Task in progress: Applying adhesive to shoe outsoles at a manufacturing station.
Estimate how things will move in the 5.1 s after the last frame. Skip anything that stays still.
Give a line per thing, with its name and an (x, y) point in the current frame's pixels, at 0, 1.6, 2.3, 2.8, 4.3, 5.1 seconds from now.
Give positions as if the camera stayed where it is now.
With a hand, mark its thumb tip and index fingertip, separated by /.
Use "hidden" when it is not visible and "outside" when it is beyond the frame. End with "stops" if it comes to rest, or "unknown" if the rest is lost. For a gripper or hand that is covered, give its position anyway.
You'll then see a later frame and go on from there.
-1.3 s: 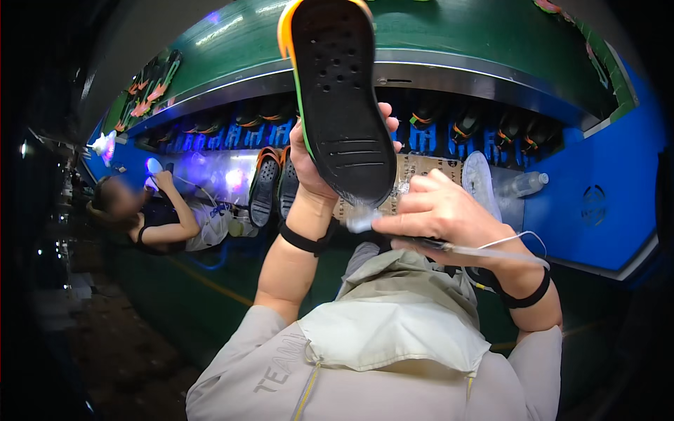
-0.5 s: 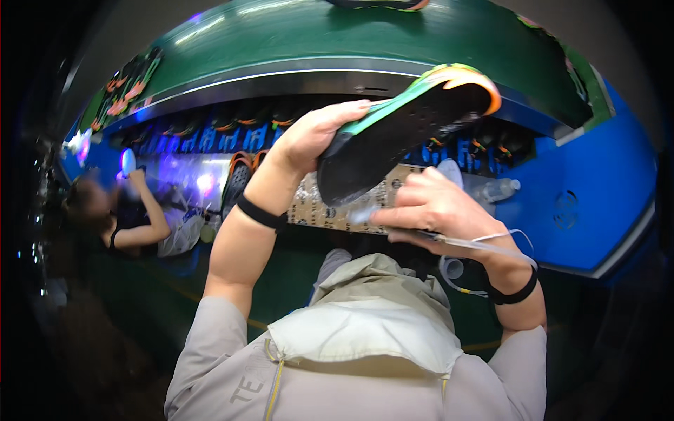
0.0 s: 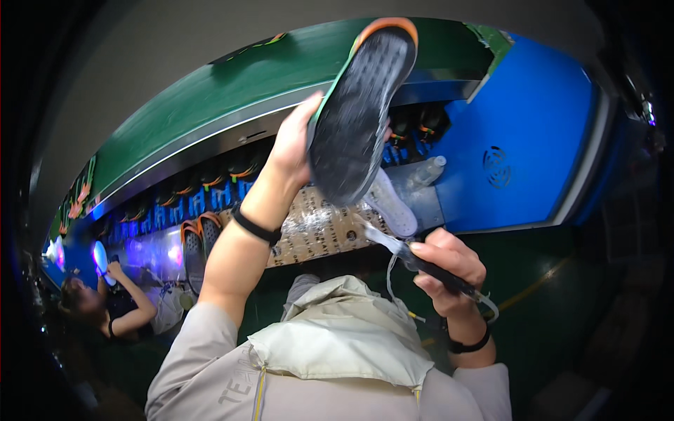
glue brush with feed tube: (434, 269) (391, 215) (337, 222) (358, 213) (274, 217) (260, 258)
black outsole with orange and green trim: (360, 111) hidden hidden (460, 33) stops
black outsole with orange and green trim: hidden hidden hidden (150, 203) (262, 241) (190, 212)
left hand: (324, 91)/(374, 95) (108, 197)/(102, 195) (104, 184)/(97, 176) (144, 200)/(154, 191) (219, 232)/(252, 211) (154, 222)/(210, 182)
right hand: (408, 285)/(412, 246) (377, 213)/(378, 195) (324, 221)/(329, 211) (347, 214)/(344, 203) (258, 242)/(248, 225) (258, 275)/(244, 260)

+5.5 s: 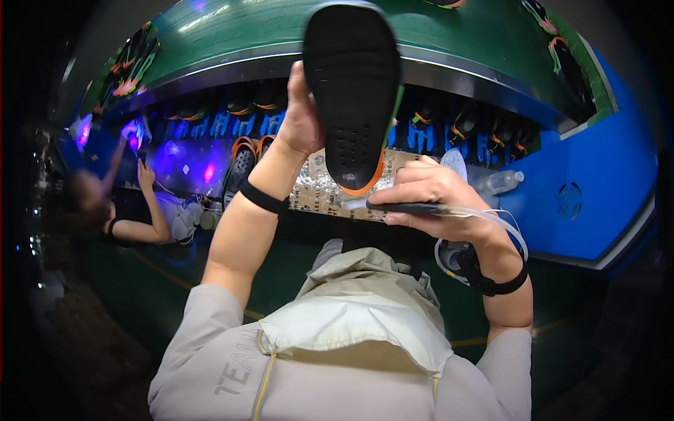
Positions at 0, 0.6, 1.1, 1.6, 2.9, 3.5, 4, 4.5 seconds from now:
glue brush with feed tube: (402, 207) (404, 181) (437, 176) (398, 164) (374, 174) (395, 212) (414, 217) (418, 217)
black outsole with orange and green trim: (353, 95) (407, 111) (310, 161) (355, 181) (361, 141) (344, 102) (380, 88) (422, 119)
left hand: (280, 64)/(364, 56) (415, 71)/(409, 109) (271, 145)/(310, 146) (332, 186)/(363, 181) (326, 156)/(362, 147) (296, 118)/(368, 105) (331, 86)/(394, 95) (377, 93)/(403, 102)
right hand: (390, 215)/(373, 193) (399, 190)/(379, 176) (421, 182)/(418, 169) (385, 163)/(385, 159) (364, 172)/(360, 151) (384, 228)/(369, 206) (408, 234)/(389, 214) (409, 229)/(391, 213)

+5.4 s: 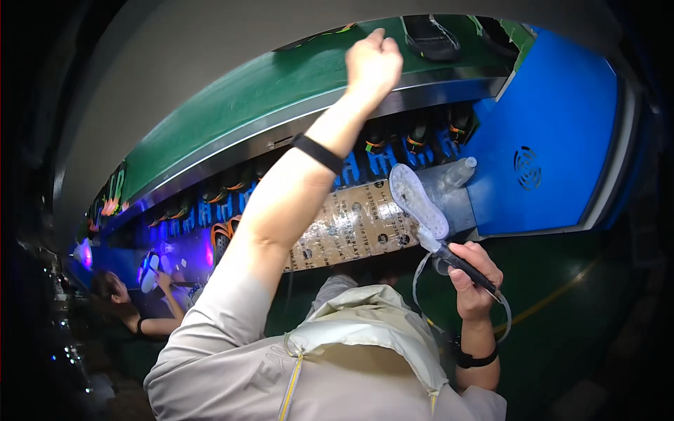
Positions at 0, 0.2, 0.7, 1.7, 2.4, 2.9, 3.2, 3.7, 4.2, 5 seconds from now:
glue brush with feed tube: (460, 264) (465, 266) (435, 255) (404, 224) (441, 232) (367, 212) (384, 224) (369, 214) (324, 204) (312, 216)
black outsole with orange and green trim: hidden hidden hidden hidden hidden (130, 193) (134, 186) (278, 217) (321, 220) (314, 220)
black outsole with orange heel and white markings: (316, 38) (329, 27) hidden hidden hidden hidden hidden hidden (316, 26) (316, 26)
left hand: (389, 38)/(384, 35) (335, 40)/(314, 11) (300, 40)/(288, 21) (274, 244)/(270, 229) (141, 185)/(141, 183) (117, 183)/(114, 174) (134, 187)/(127, 185) (242, 209)/(283, 191) (280, 207)/(315, 189) (270, 208)/(305, 187)
right hand: (448, 272)/(452, 246) (455, 273)/(460, 251) (427, 258)/(430, 240) (394, 230)/(393, 214) (432, 231)/(431, 217) (361, 213)/(366, 202) (375, 223)/(377, 213) (361, 218)/(356, 207) (314, 210)/(310, 198) (308, 222)/(300, 207)

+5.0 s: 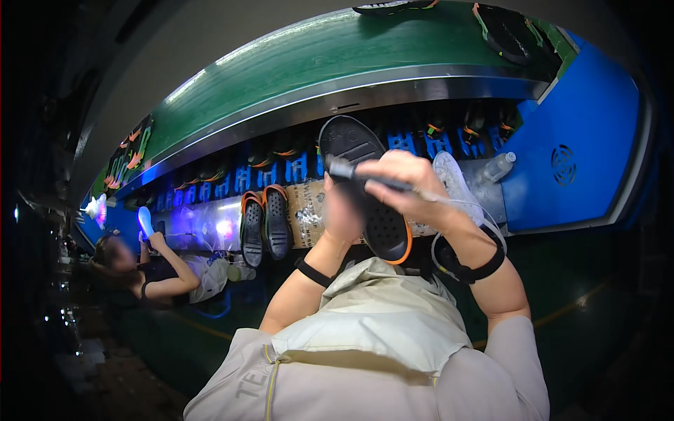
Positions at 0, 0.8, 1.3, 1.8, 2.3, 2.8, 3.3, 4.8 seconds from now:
glue brush with feed tube: (377, 180) (372, 212) (370, 192) (366, 188) (414, 176) (377, 170) (366, 222) (352, 249)
black outsole with orange and green trim: (365, 189) (292, 146) (330, 118) (370, 134) (322, 207) (354, 200) (344, 175) (282, 151)
left hand: (323, 172)/(360, 156) (250, 153)/(315, 116) (273, 101)/(317, 81) (358, 92)/(373, 130) (281, 196)/(317, 194) (334, 208)/(363, 197) (325, 186)/(361, 174) (253, 177)/(318, 144)
right hand: (372, 185)/(365, 169) (365, 226)/(352, 206) (369, 202)/(351, 184) (364, 198)/(343, 185) (407, 182)/(402, 174) (361, 173)/(363, 168) (362, 230)/(360, 223) (347, 260)/(327, 250)

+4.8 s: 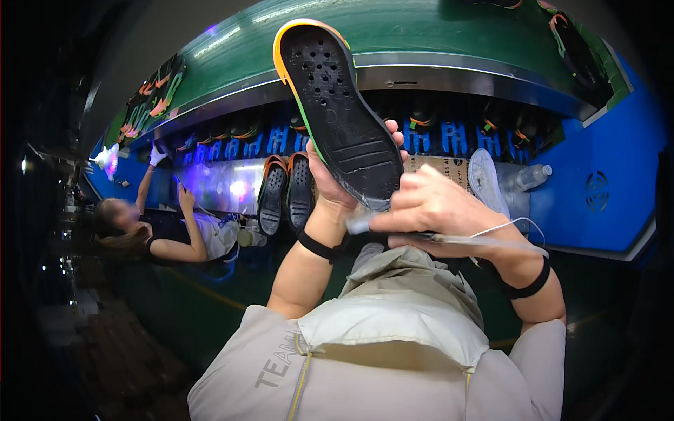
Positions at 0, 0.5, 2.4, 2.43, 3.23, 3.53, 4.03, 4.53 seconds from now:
glue brush with feed tube: (405, 233) (418, 225) (483, 211) (482, 209) (451, 170) (450, 165) (385, 116) (417, 129)
black outsole with orange and green trim: (339, 114) (379, 101) hidden hidden hidden hidden hidden hidden
black outsole with orange and green trim: hidden hidden hidden hidden (178, 103) (271, 131) (380, 161) (379, 155)
left hand: (300, 137)/(379, 115) (325, 102)/(395, 103) (236, 65)/(234, 60) (219, 69)/(217, 65) (187, 104)/(176, 111) (269, 131)/(277, 125) (337, 147)/(376, 132) (336, 138)/(380, 125)
right hand: (397, 244)/(379, 230) (410, 238)/(387, 219) (471, 211)/(475, 194) (468, 207)/(472, 191) (441, 169)/(440, 160) (443, 163)/(438, 153) (376, 119)/(372, 113) (401, 142)/(394, 129)

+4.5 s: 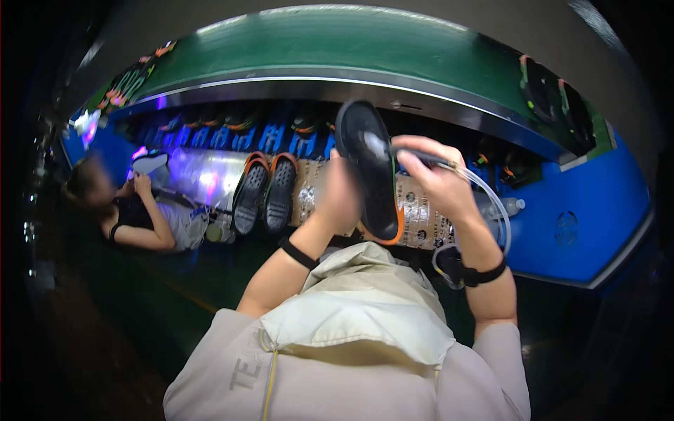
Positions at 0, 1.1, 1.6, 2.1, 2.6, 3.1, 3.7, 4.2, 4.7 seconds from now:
glue brush with feed tube: (416, 156) (405, 226) (411, 218) (407, 215) (419, 193) (386, 162) (384, 150) (396, 159) (384, 191)
black outsole with orange and green trim: (370, 172) (322, 135) (390, 125) (372, 130) (336, 209) (371, 177) (371, 166) (363, 155) (330, 133)
left hand: (331, 148)/(374, 143) (274, 119)/(351, 106) (357, 78)/(399, 90) (353, 86)/(381, 110) (314, 205)/(338, 208) (346, 179)/(376, 175) (345, 169)/(380, 159) (332, 159)/(370, 150) (299, 147)/(361, 132)
right hand: (399, 165)/(394, 151) (391, 240)/(376, 224) (398, 223)/(378, 207) (403, 226)/(382, 211) (411, 195)/(408, 189) (377, 162)/(377, 151) (375, 152)/(374, 130) (379, 168)/(376, 149) (371, 211)/(360, 193)

